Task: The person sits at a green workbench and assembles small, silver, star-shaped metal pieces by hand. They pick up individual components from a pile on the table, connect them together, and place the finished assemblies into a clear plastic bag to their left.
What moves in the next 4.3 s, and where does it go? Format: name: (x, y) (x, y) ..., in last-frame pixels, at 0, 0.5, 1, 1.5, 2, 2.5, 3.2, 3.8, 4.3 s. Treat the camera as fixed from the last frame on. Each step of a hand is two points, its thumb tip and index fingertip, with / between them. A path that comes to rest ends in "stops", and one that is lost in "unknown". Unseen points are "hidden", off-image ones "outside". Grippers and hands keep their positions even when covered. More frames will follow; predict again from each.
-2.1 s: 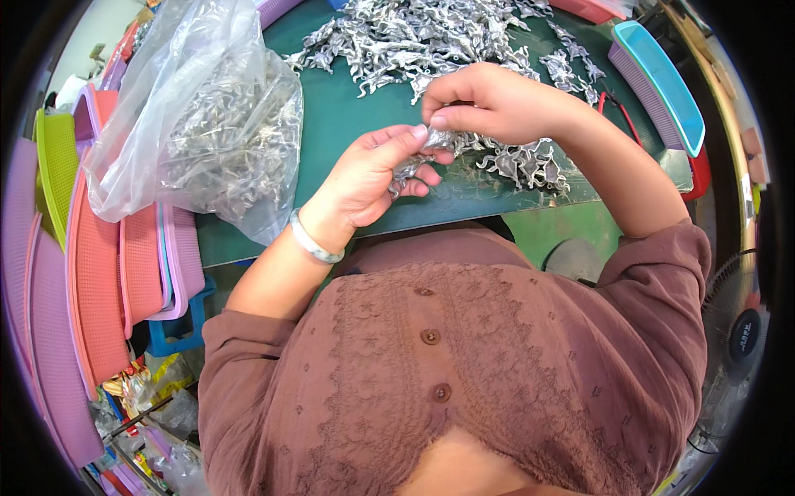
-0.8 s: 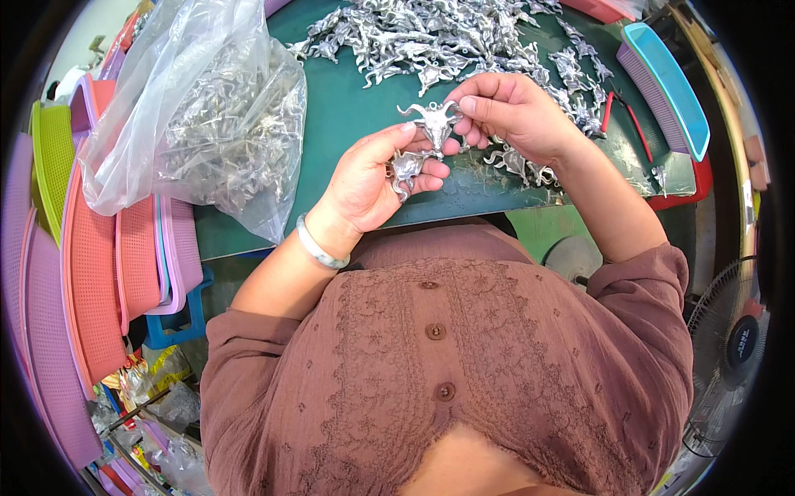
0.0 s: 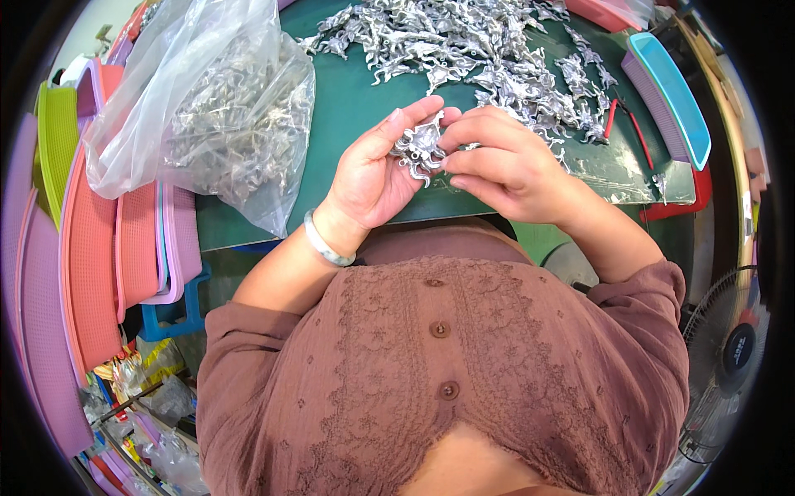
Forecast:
bunch of silver bull-skull pendants: (416, 153) (414, 149) (415, 156) (421, 164) (418, 157) (400, 145) (400, 143) (411, 144) (214, 46)
silver bull-skull pendant: hidden hidden hidden hidden (454, 104) (443, 113) (442, 112) (427, 122) hidden
left hand: (396, 108)/(439, 103) (394, 113)/(434, 106) (405, 123)/(437, 117) (423, 130)/(446, 126) (429, 113)/(440, 117) (411, 102)/(421, 112) (397, 90)/(428, 105) (404, 102)/(431, 85) (211, 31)/outside
right hand: (463, 171)/(459, 162) (532, 107)/(525, 88) (512, 124)/(506, 94) (512, 115)/(491, 75) (471, 111)/(461, 74) (482, 92)/(464, 87) (477, 97)/(467, 106) (459, 159)/(454, 140) (522, 99)/(515, 89)

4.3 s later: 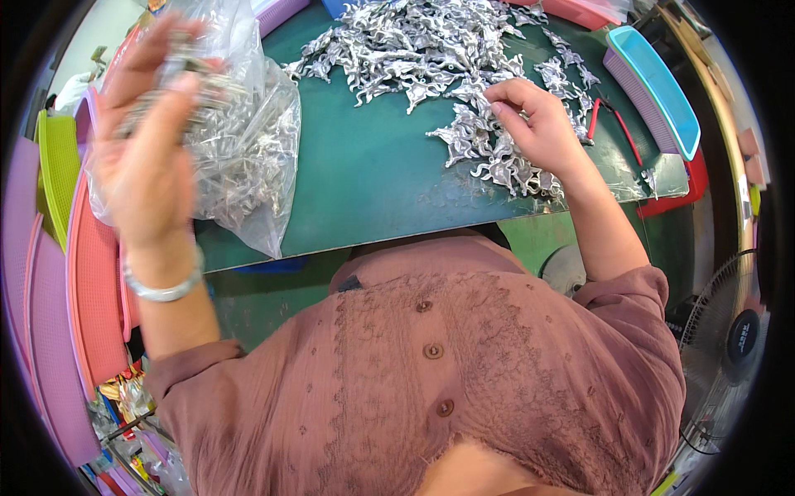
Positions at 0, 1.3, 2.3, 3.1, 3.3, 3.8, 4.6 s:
silver bull-skull pendant: hidden (424, 128) (419, 135) (417, 134) (419, 135) (406, 152) (382, 173)
left hand: (181, 80)/(178, 21) (403, 126)/(420, 129) (385, 124)/(401, 121) (377, 127)/(400, 119) (377, 126)/(402, 117) (334, 109)/(406, 107) (377, 138)/(398, 134)
right hand: (498, 107)/(490, 97) (452, 144)/(430, 118) (449, 122)/(434, 115) (453, 124)/(433, 113) (450, 127)/(435, 113) (447, 155)/(431, 132) (458, 157)/(458, 144)

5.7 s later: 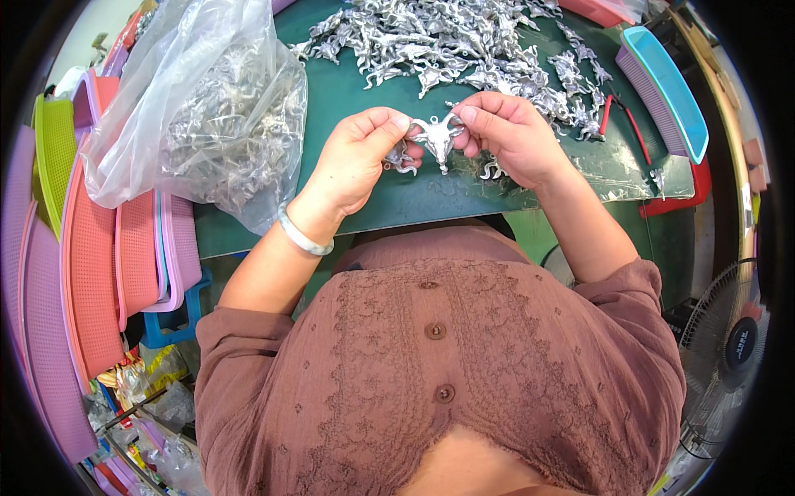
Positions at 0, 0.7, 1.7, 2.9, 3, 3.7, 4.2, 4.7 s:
silver bull-skull pendant: (397, 156) (405, 176) (402, 169) (412, 181) (411, 179) (409, 178) (412, 177) (417, 172)
silver bull-skull pendant: (439, 138) (438, 121) (401, 146) (410, 167) (409, 166) (407, 165) (409, 165) hidden
silver bull-skull pendant: hidden hidden (466, 121) (429, 131) (429, 129) (432, 128) (433, 126) (413, 131)
left hand: (402, 115)/(416, 128) (393, 108)/(428, 156) (388, 109)/(410, 128) (415, 136)/(428, 135) (418, 136)/(429, 134) (417, 135)/(431, 131) (419, 139)/(431, 129) (417, 149)/(425, 105)
right hand: (465, 109)/(452, 118) (468, 114)/(458, 113) (474, 136)/(482, 104) (463, 131)/(452, 97) (463, 135)/(451, 109) (470, 117)/(452, 104) (466, 119)/(453, 108) (463, 142)/(451, 125)

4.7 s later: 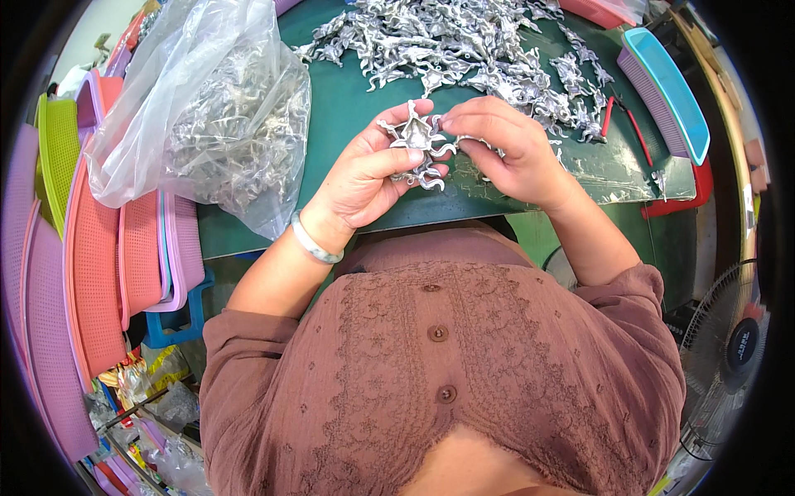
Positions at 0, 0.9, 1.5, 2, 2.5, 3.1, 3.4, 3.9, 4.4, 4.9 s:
silver bull-skull pendant: (416, 133) (109, 53) hidden hidden hidden hidden hidden hidden hidden hidden
silver bull-skull pendant: hidden (470, 140) (462, 95) (437, 102) (445, 135) (444, 131) (436, 123) (437, 130) (406, 154) (411, 175)
silver bull-skull pendant: hidden hidden hidden hidden hidden hidden hidden hidden (503, 165) (461, 124)
left hand: (419, 151)/(428, 107) (121, 38)/(116, 20) (434, 137)/(444, 140) (410, 111)/(421, 117) (417, 119)/(427, 129) (397, 103)/(426, 120) (408, 119)/(419, 107) (428, 131)/(433, 107) (408, 122)/(428, 128) (432, 130)/(445, 136)
right hand: (465, 144)/(453, 127) (480, 156)/(473, 125) (479, 101)/(471, 99) (465, 124)/(448, 115) (469, 111)/(451, 114) (471, 111)/(453, 114) (468, 131)/(453, 113) (472, 142)/(459, 109) (512, 176)/(498, 150) (479, 120)/(454, 107)

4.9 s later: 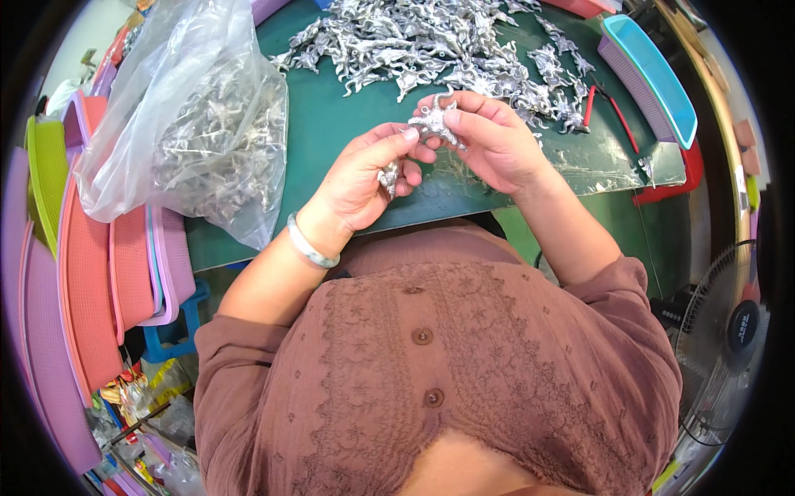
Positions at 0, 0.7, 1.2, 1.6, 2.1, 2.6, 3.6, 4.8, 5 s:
silver bull-skull pendant: (389, 177) (366, 164) (367, 166) (367, 166) (362, 160) (375, 170) (330, 179) (355, 180) (349, 176)
silver bull-skull pendant: (436, 123) (419, 126) (420, 131) (419, 133) (409, 120) (394, 143) (340, 170) hidden hidden
silver bull-skull pendant: hidden hidden hidden hidden hidden hidden (417, 144) (397, 117) (391, 121)
left hand: (408, 131)/(422, 136) (379, 116)/(385, 124) (381, 118)/(387, 126) (382, 118)/(389, 125) (367, 112)/(391, 116) (382, 119)/(404, 126) (338, 134)/(351, 128) (366, 126)/(377, 129) (357, 122)/(369, 129)
right hand: (453, 118)/(428, 106) (453, 112)/(428, 103) (458, 105)/(440, 107) (453, 106)/(441, 112) (447, 133)/(435, 118) (513, 127)/(502, 102) (429, 140)/(407, 114) (426, 133)/(418, 132) (423, 132)/(411, 134)

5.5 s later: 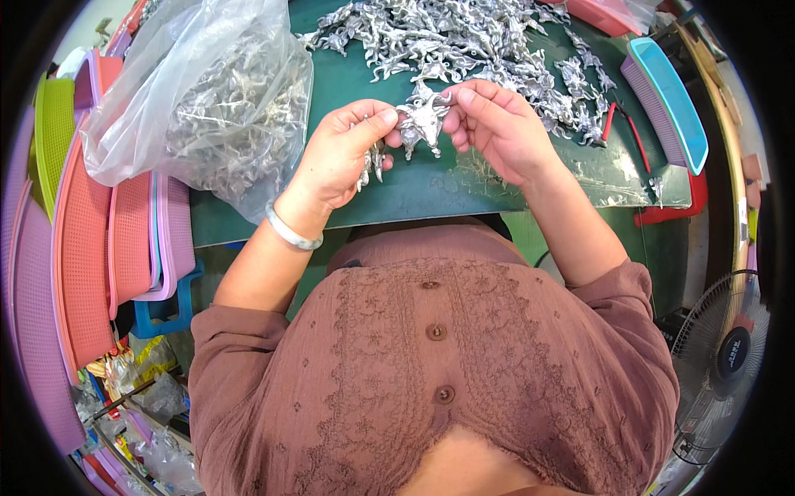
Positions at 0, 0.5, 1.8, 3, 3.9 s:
silver bull-skull pendant: (426, 122) (425, 121) (391, 146) (390, 152) (384, 155)
left hand: (391, 112)/(399, 120) (386, 108)/(404, 115) (369, 112)/(390, 122) (391, 101)/(396, 113) (393, 107)/(408, 116)
right hand: (465, 91)/(444, 99) (466, 94)/(447, 104) (457, 121)/(440, 98) (456, 123)/(444, 116) (462, 100)/(445, 105)

